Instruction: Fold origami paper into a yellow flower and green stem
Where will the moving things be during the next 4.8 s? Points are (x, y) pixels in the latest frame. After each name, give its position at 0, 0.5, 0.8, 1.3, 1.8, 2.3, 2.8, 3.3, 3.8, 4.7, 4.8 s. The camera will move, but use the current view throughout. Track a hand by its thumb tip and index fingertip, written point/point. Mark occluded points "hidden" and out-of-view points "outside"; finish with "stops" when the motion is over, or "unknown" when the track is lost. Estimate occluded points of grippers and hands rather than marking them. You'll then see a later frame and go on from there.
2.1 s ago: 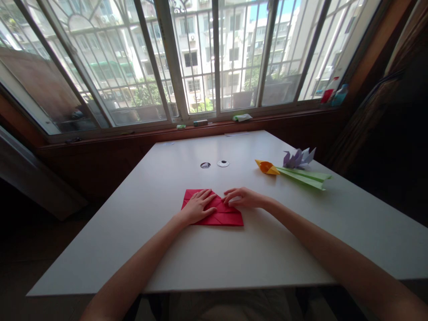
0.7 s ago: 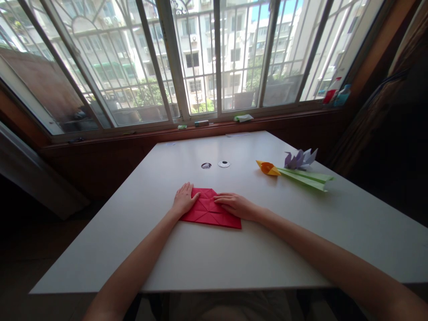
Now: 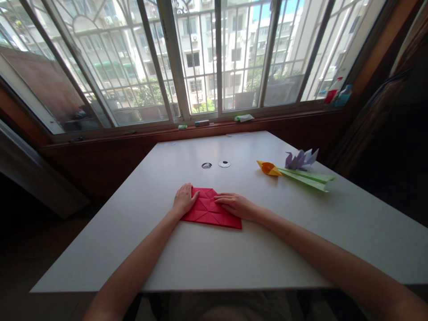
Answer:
left hand: (198, 191)/(193, 185) (199, 192)/(195, 184) (199, 193)/(196, 183) (194, 190)/(193, 178) (200, 192)/(198, 182) (202, 201)/(215, 198) (211, 207)/(219, 207) (211, 208)/(216, 210) (211, 206)/(217, 209) (214, 206)/(220, 208) (214, 207)/(221, 208)

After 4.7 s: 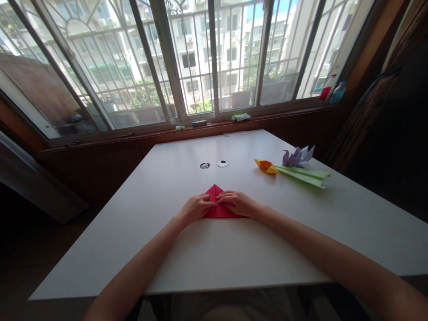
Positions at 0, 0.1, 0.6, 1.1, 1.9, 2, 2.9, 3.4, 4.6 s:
left hand: (212, 206)/(219, 207) (212, 206)/(219, 207) (213, 207)/(220, 206) (214, 206)/(220, 200) (219, 211)/(219, 206) (219, 211)/(219, 206) (219, 212)/(220, 205) (220, 218)/(212, 210) (218, 219)/(208, 208)
right hand: (226, 204)/(217, 205) (226, 204)/(217, 205) (226, 203)/(216, 205) (226, 204)/(217, 205) (226, 202)/(215, 198) (224, 202)/(213, 196) (219, 205)/(213, 190) stops

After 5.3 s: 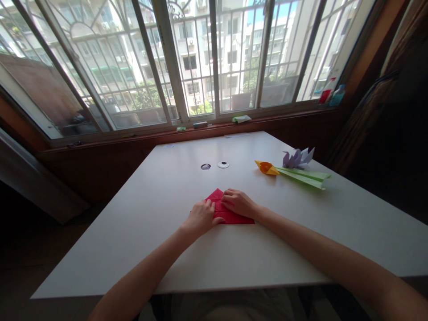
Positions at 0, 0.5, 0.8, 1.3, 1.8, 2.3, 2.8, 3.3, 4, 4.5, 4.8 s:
red origami paper: (219, 209) (218, 205) (218, 203) (217, 201) stops
left hand: (224, 219)/(215, 210) (226, 220)/(218, 203) (223, 215)/(221, 201) (216, 211)/(221, 202) (213, 204)/(215, 207) (211, 202)/(211, 205) (208, 201)/(213, 196) (210, 202)/(217, 199) (214, 206)/(223, 204) (213, 207)/(218, 209) (213, 206)/(219, 204)
right hand: (223, 202)/(226, 207) (224, 202)/(221, 204) (226, 201)/(220, 201) (224, 212)/(218, 201) (232, 208)/(220, 202) (230, 202)/(225, 204) (231, 198)/(222, 193) (230, 198)/(225, 194) (227, 201)/(220, 206) (228, 200)/(222, 206) (230, 200)/(224, 206)

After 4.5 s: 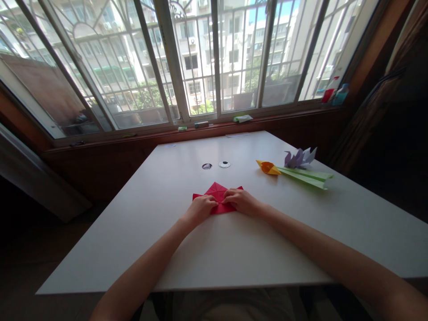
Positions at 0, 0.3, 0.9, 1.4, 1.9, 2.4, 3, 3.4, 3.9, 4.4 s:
red origami paper: (218, 199) (219, 199) (217, 195) (215, 191) (214, 192) stops
left hand: (214, 206)/(219, 208) (214, 205)/(220, 203) (216, 205)/(221, 200) (220, 207)/(211, 193) (216, 207)/(203, 194) (216, 207)/(203, 193) (217, 205)/(212, 194) (218, 206)/(215, 194) stops
right hand: (230, 199)/(223, 205) (231, 199)/(225, 206) (226, 201)/(222, 201) (223, 206)/(217, 196) (224, 200)/(221, 198) (231, 191)/(235, 198) (231, 192)/(235, 198) (230, 191)/(229, 183) (231, 194)/(226, 182) (232, 193)/(225, 184)

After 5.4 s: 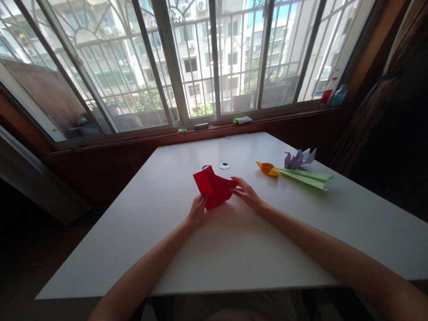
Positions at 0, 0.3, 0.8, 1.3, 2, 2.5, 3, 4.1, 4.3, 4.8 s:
left hand: (209, 193)/(213, 197) (203, 190)/(210, 188) (207, 193)/(207, 192) (209, 190)/(215, 201) (223, 212)/(224, 200) (215, 205)/(220, 199) (209, 197)/(210, 193) (209, 198)/(213, 193) (208, 198)/(215, 190) (217, 207)/(220, 197)
right hand: (230, 189)/(229, 179) (228, 203)/(220, 196) (230, 192)/(227, 193) (235, 185)/(233, 183) (228, 194)/(224, 187) (229, 203)/(220, 197) (229, 195)/(226, 195) (231, 196)/(225, 188) (231, 194)/(225, 191) (224, 207)/(217, 200)

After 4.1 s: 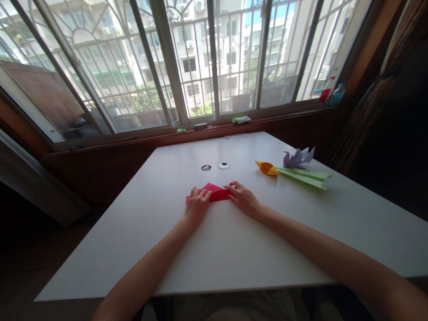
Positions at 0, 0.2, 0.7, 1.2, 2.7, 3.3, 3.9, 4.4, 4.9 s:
left hand: (208, 198)/(213, 193) (207, 198)/(214, 190) (217, 207)/(219, 196) (216, 205)/(209, 193) (215, 203)/(215, 195) (212, 201)/(214, 198) (206, 201)/(212, 199) (221, 212)/(226, 210) (214, 201)/(219, 200)
right hand: (230, 195)/(224, 188) (230, 194)/(224, 191) (224, 206)/(216, 199) (223, 207)/(215, 199) (227, 197)/(224, 189) (227, 198)/(227, 196) (227, 198)/(225, 200) (226, 204)/(223, 207) (226, 202)/(223, 198)

